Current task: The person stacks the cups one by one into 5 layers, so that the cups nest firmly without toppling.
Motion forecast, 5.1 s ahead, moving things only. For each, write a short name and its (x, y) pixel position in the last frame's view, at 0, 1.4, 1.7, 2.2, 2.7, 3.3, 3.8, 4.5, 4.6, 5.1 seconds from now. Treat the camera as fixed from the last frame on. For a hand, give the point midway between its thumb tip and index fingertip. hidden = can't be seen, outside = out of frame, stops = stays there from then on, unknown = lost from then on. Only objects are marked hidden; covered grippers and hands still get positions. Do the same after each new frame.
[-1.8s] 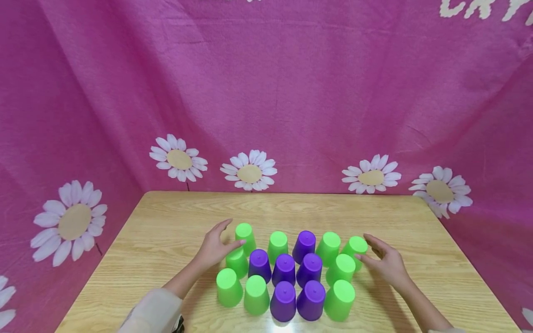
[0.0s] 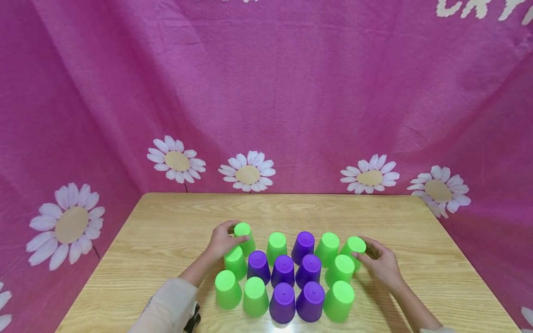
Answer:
green plastic cup: (244, 238) (247, 224) stops
green plastic cup: (353, 251) (354, 251) (353, 251) (354, 251) (358, 249) (363, 232) (358, 229) (343, 217) (339, 216) (320, 213)
left hand: (250, 227) (253, 212) (253, 212) (250, 209) (242, 209) (237, 217) (236, 226) (241, 240) (241, 241) (242, 248)
right hand: (355, 242) (355, 242) (355, 242) (355, 242) (361, 236) (365, 219) (360, 216) (345, 206) (342, 205) (324, 203)

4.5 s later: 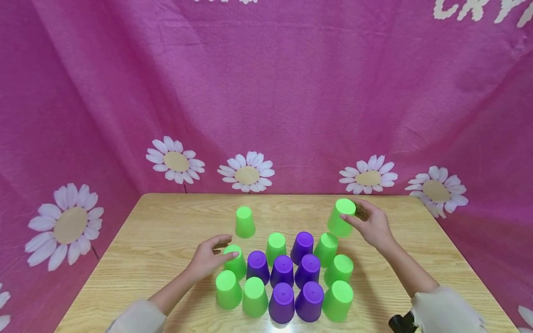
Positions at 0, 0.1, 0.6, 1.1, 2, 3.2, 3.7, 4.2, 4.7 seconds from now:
green plastic cup: (341, 217) (338, 216) (319, 214) (299, 215) (280, 214) (267, 219) stops
left hand: (240, 240) (240, 241) (241, 248) stops
right hand: (344, 206) (341, 205) (323, 203) (302, 203) (283, 203) (271, 208) (269, 213) (271, 210) (274, 209)

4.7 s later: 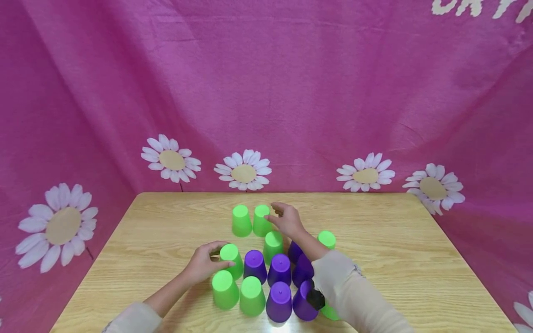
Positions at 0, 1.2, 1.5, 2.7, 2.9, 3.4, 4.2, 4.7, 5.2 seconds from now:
green plastic cup: (232, 260) (231, 248) (233, 239) (246, 224) (251, 221) (258, 217) (271, 207) (280, 205) (283, 211)
green plastic cup: (273, 246) (272, 247) (272, 246) (275, 238) (277, 233) (286, 224) (300, 215) (305, 212) (307, 214)
left hand: (238, 250) (237, 235) (240, 227) (253, 212) (256, 210) (263, 205) (277, 196) (284, 194) (290, 202)
right hand: (271, 207) (274, 230) (274, 234) (278, 224) (281, 220) (291, 210) (305, 202) (309, 200) (311, 203)

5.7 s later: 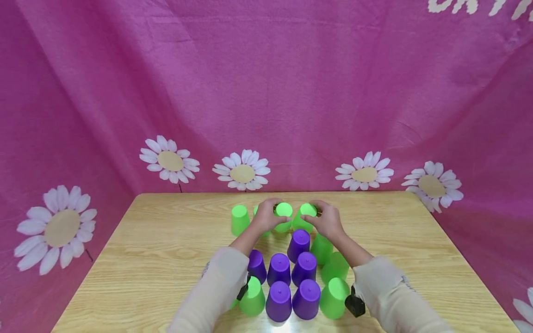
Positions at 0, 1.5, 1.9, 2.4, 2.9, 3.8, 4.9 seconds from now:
left hand: (289, 209) (286, 207) (276, 204) (264, 205) (256, 218) (236, 245) (234, 269)
right hand: (307, 208) (303, 212) (304, 209) (304, 207) (306, 206) (305, 205) (320, 217)

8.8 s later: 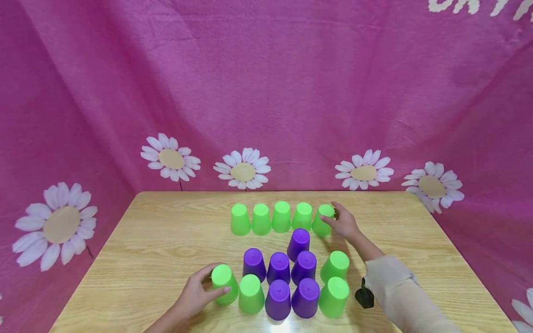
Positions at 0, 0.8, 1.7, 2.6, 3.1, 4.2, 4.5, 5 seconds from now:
green plastic cup: (225, 284) (221, 265) (223, 249) (233, 238) (239, 230) (245, 213) (244, 212) (243, 210)
green plastic cup: (336, 265) (336, 265) (336, 265) (336, 265) (336, 266) (337, 260) (337, 254) (335, 239)
left hand: (233, 272) (229, 253) (230, 238) (239, 226) (245, 218) (252, 203) stops
right hand: (328, 207) (336, 214) (340, 238) (338, 252) (339, 256) (340, 250) (340, 242) (339, 228)

